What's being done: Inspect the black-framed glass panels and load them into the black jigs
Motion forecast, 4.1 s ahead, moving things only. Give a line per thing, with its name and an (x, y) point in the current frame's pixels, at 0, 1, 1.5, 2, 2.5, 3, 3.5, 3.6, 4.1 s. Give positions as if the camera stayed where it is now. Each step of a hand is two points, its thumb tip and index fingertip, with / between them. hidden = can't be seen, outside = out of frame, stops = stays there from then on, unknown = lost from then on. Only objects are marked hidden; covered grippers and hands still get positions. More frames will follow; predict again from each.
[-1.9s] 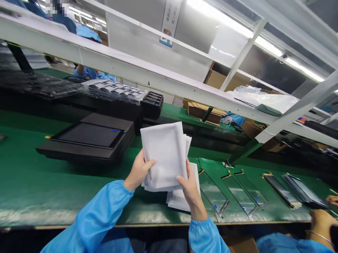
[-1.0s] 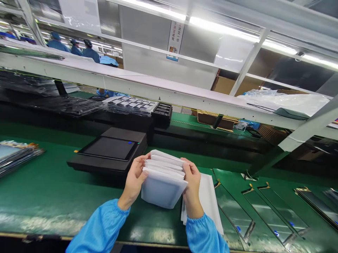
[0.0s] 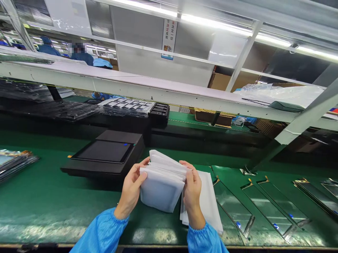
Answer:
stack of white foam sleeves: (162, 183) (163, 177) (161, 176) (161, 157) (128, 159) (10, 168) (25, 195) stops
stack of black plastic frames: hidden hidden hidden hidden (147, 213) (145, 208) (157, 198) (158, 194) (162, 193)
left hand: (147, 170)/(145, 170) (152, 161)/(150, 164) (156, 161)/(150, 150) (150, 148)/(147, 145) (109, 135)/(108, 135) (2, 138)/outside (93, 202)/(92, 166) (122, 212)/(112, 170) (155, 194)/(153, 178)
right hand: (187, 169)/(181, 166) (188, 161)/(182, 160) (170, 174)/(174, 163) (165, 183)/(174, 163) (152, 192)/(153, 171) (155, 209)/(150, 201) (165, 202)/(162, 193) (165, 199)/(163, 191) (162, 210)/(168, 181)

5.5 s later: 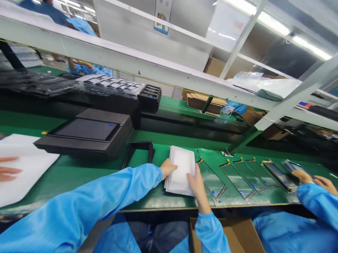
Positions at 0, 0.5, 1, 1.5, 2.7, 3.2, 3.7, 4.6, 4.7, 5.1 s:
stack of white foam sleeves: (181, 171) (183, 166) (184, 169) (179, 175) (124, 66) outside (46, 174) stops
stack of black plastic frames: hidden hidden hidden hidden (174, 172) (176, 165) (176, 159) (182, 179) (177, 171) (176, 162)
left hand: (181, 161)/(180, 159) (180, 159)/(174, 143) (178, 149)/(178, 149) (177, 146)/(177, 144) (70, 42)/(67, 29) outside (145, 166)/(132, 128) (174, 173)/(178, 172) (165, 180)/(175, 180) (142, 145)/(147, 142)
right hand: (188, 173)/(195, 162) (200, 169)/(199, 157) (207, 159)/(202, 158) (200, 164)/(197, 154) (181, 159)/(181, 155) (180, 157)/(181, 155) (182, 156)/(182, 157) (184, 190)/(186, 195) (180, 184)/(181, 189) (180, 172)/(179, 174)

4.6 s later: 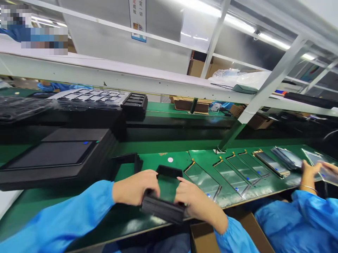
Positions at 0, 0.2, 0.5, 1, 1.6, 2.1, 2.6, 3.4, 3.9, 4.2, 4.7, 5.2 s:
stack of black plastic frames: (166, 193) (162, 184) (164, 173) stops
thin black plastic frame: hidden hidden hidden hidden (154, 207) (162, 220) (162, 220) (169, 222) (172, 223) (172, 223) (171, 222) (165, 239)
black-bordered glass panel: (203, 180) (203, 180) (203, 180) (204, 185) (216, 210) (176, 230) (177, 234) (175, 226) (171, 221) (170, 221) (170, 219) (165, 234)
left hand: (161, 186)/(164, 184) (152, 195)/(163, 193) (125, 160)/(131, 155) (121, 157)/(118, 155) (142, 181)/(144, 168) (152, 199)/(155, 185) (152, 202)/(155, 187) (155, 203)/(157, 188) (156, 200)/(157, 187) (155, 199)/(157, 185) (156, 198)/(157, 186) (153, 211)/(156, 199)
right hand: (173, 202)/(176, 208) (171, 195)/(173, 200) (171, 181)/(170, 183) (199, 199)/(204, 185) (222, 212)/(227, 194) (186, 219)/(191, 202) (186, 222)/(191, 204) (185, 219)/(192, 202) (183, 221)/(190, 203) (182, 219)/(190, 202) (182, 222)/(189, 204) (187, 201)/(184, 199)

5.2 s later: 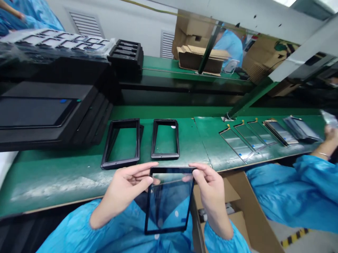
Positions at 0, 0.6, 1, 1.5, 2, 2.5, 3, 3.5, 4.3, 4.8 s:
thin black plastic frame: (169, 200) (167, 198) (163, 187) (160, 187) (159, 193) (164, 201) (166, 197) (168, 185) (165, 194) (64, 85)
black-bordered glass panel: (169, 200) (167, 198) (163, 187) (160, 187) (159, 193) (164, 201) (166, 197) (168, 185) (165, 194) (64, 85)
left hand: (155, 177)/(157, 164) (164, 183)/(171, 161) (152, 167)/(146, 162) (146, 168)/(141, 160) (165, 178)/(172, 175) (161, 171)/(164, 169) (164, 184)/(168, 161) (150, 166)/(149, 160) (163, 176)/(171, 174) (14, 80)/outside
right hand: (193, 168)/(188, 165) (181, 174)/(175, 172) (200, 167)/(192, 174) (196, 171)/(190, 168) (186, 178)/(182, 175) (193, 169)/(182, 175) (179, 175)/(173, 186) (203, 170)/(196, 166) (191, 175)/(188, 173) (202, 162)/(199, 156)

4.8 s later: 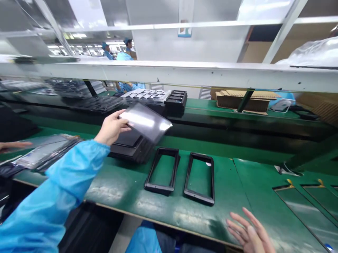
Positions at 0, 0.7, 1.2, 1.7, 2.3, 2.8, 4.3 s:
thin black plastic frame: (146, 122) (138, 121) stops
black-bordered glass panel: (146, 122) (138, 121) stops
thin black plastic frame: hidden hidden (195, 172) (209, 227) (209, 235) (211, 238) (205, 238)
black-bordered glass panel: (309, 214) (312, 215) (273, 244) (231, 249) (216, 241) (213, 233) (215, 234)
left hand: (132, 121)/(129, 111) (178, 141)/(177, 139) (197, 150)/(196, 148) (198, 191)/(199, 176) (195, 198)/(199, 186) (196, 199)/(197, 184) (201, 217)/(207, 195)
right hand: (249, 222)/(243, 211) (297, 206)/(298, 208) outside/(265, 245) (242, 245)/(248, 223) (228, 238)/(238, 219) (224, 237)/(236, 219) (230, 221)/(219, 218)

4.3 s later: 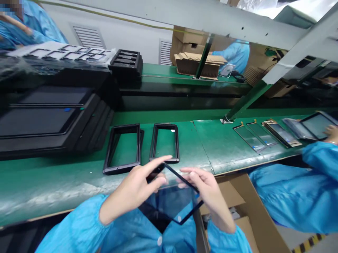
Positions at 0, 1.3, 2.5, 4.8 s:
thin black plastic frame: (170, 193) (162, 194) (172, 206) (66, 74)
black-bordered glass panel: (170, 193) (162, 194) (172, 206) (66, 74)
left hand: (165, 179)/(170, 159) (171, 179)/(179, 176) (167, 187)/(174, 168) (122, 121)/(120, 117)
right hand: (189, 172)/(181, 172) (187, 180)/(183, 176) (185, 174)/(176, 174) (234, 135)/(236, 132)

